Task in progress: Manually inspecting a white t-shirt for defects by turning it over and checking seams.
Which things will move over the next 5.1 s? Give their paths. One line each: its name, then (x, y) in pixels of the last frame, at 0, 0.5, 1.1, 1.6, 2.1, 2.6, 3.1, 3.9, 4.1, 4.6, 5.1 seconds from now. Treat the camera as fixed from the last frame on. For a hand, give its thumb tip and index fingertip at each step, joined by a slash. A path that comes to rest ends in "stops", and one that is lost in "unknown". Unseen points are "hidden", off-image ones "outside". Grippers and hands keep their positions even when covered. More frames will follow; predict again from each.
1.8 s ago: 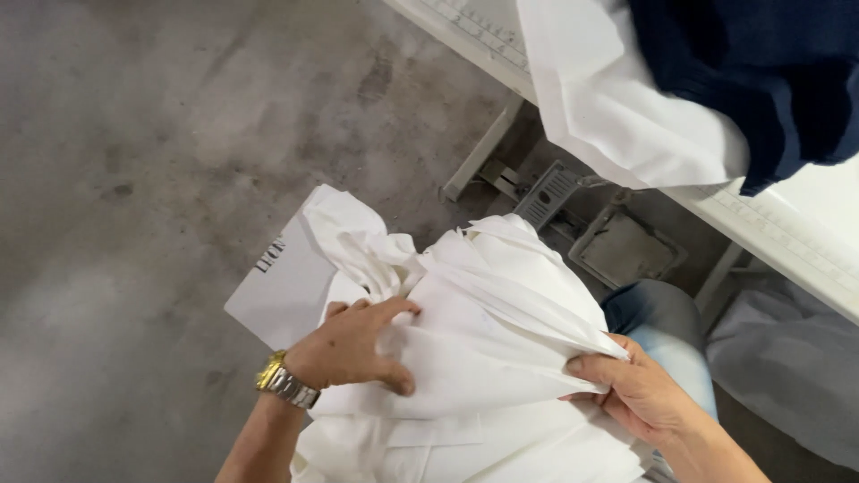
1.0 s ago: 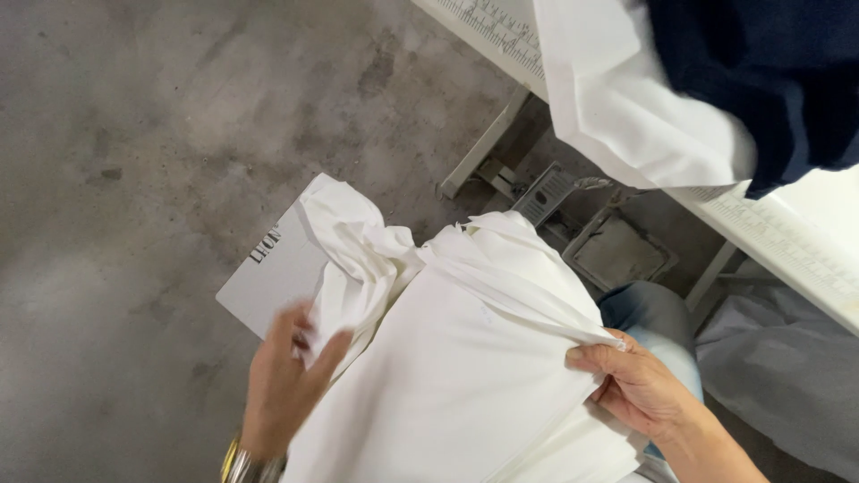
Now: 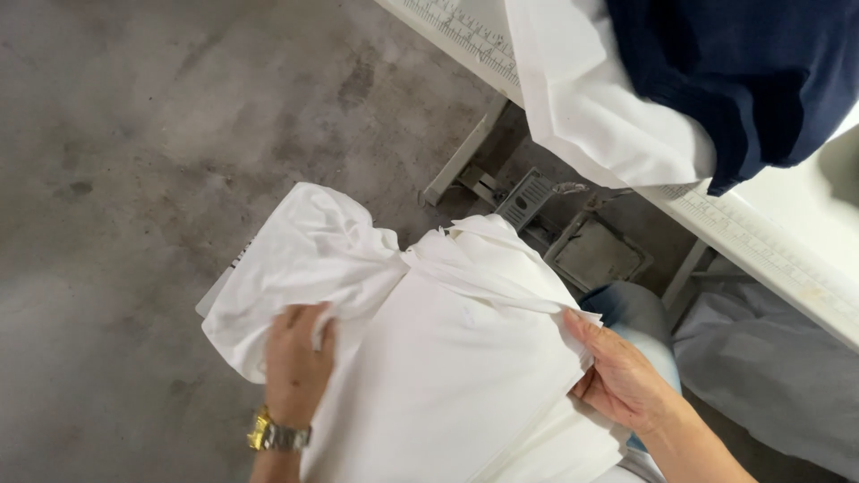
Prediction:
white t-shirt fabric bundle: (443, 346) (442, 346) (450, 339) (450, 336) (457, 334) (452, 335) (468, 334) (470, 332) (463, 333) stops
left hand: (337, 330)/(334, 315) (540, 383)/(538, 388) (548, 366)/(535, 363) (482, 358)/(497, 329) (367, 293)/(361, 296) (525, 366)/(524, 341) (537, 344)/(541, 348) (483, 330)/(480, 347) (380, 301)/(375, 299) (366, 338)/(391, 321) (436, 326)/(433, 316)
right hand: (568, 318)/(541, 323) (578, 318)/(541, 340) (562, 342)/(556, 354) (555, 338)/(542, 337) (568, 322)/(543, 342) (569, 315)/(543, 331) (558, 361)/(565, 362) (550, 345)/(545, 348) (550, 341)/(542, 346) (569, 317)/(544, 338) (568, 318)/(541, 337)

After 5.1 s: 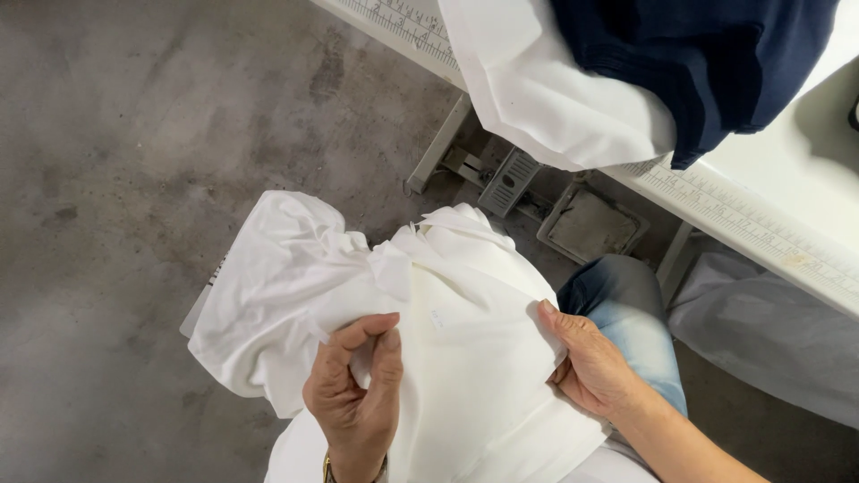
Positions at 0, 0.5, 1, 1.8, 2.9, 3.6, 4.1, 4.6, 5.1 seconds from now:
left hand: (391, 339)/(386, 331) (536, 359)/(516, 341) (515, 348)/(514, 361) (511, 344)/(513, 340) (316, 325)/(333, 320) (366, 319)/(371, 303) (426, 334)/(422, 320) (508, 366)/(538, 332) (538, 377)/(524, 320)
right hand: (544, 306)/(518, 327) (546, 306)/(518, 327) (554, 311)/(528, 345) (531, 344)/(517, 334) (541, 326)/(561, 347) (541, 324)/(559, 345) (540, 322)/(566, 346) (546, 319)/(542, 338) (550, 323)/(532, 329)

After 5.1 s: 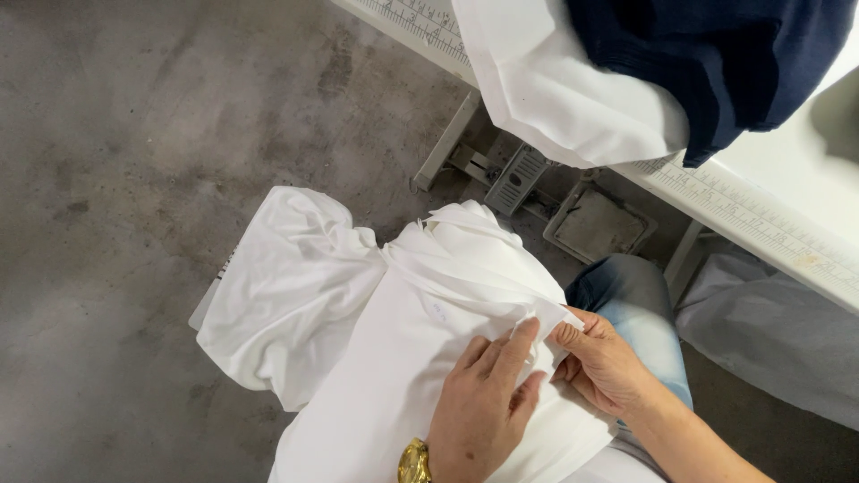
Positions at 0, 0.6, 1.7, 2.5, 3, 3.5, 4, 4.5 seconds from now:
white t-shirt fabric bundle: (429, 338) (449, 344) (459, 343) (477, 336) (487, 338) (477, 343) (472, 339) (465, 328)
left hand: (540, 377)/(528, 320) (392, 339)/(392, 320) (382, 337)/(387, 315) (574, 416)/(541, 378) (521, 360)/(525, 366) (398, 329)/(375, 350) (418, 327)/(400, 342) (434, 332)/(420, 342)
right hand: (553, 323)/(535, 328) (545, 330)/(538, 299) (548, 350)/(530, 346) (608, 378)/(562, 346) (612, 392)/(555, 327) (579, 358)/(552, 322) (567, 356)/(548, 325) (567, 361)/(530, 302)

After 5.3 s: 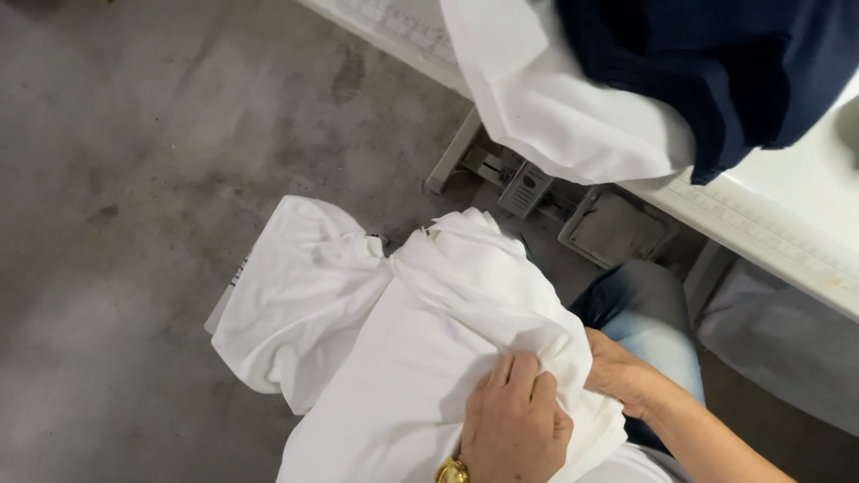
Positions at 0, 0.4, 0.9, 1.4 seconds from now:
white t-shirt fabric bundle: (440, 346) (435, 347) (432, 347) (466, 360)
left hand: (548, 404)/(539, 404) (546, 404)/(534, 398) (526, 391)/(518, 390) (501, 400)/(461, 381)
right hand: (546, 376)/(527, 326) (534, 365)/(517, 337) (532, 368)/(514, 360) (565, 396)/(527, 375)

